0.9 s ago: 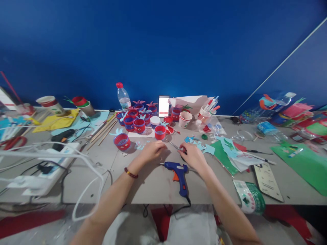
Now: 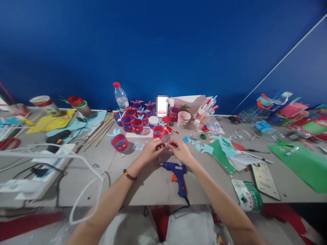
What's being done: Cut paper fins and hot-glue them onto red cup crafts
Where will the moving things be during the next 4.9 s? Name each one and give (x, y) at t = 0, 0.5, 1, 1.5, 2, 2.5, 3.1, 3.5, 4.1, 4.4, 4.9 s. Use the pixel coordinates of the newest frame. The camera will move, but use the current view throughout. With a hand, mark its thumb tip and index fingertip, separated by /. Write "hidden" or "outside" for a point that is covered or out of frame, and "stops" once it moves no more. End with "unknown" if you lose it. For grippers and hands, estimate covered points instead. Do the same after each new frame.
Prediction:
blue hot glue gun: (177, 172) (177, 172) (177, 172) (177, 172) (177, 172) (177, 172) (186, 162) (187, 149) (185, 149) stops
left hand: (166, 147)/(165, 148) (165, 145)/(165, 146) (166, 147)/(165, 148) (166, 148)/(164, 149) (164, 146)/(162, 147) (164, 143)/(160, 144) (164, 142)/(160, 143) (165, 143)/(160, 145) (164, 143)/(158, 146) stops
right hand: (168, 145)/(167, 147) (171, 150)/(170, 151) (168, 147)/(167, 148) (168, 147)/(166, 148) (173, 144)/(172, 146) (176, 179)/(187, 188) (185, 172)/(184, 174) (184, 161)/(182, 159) (180, 155)/(181, 159) (179, 155)/(181, 161) (179, 155)/(182, 164)

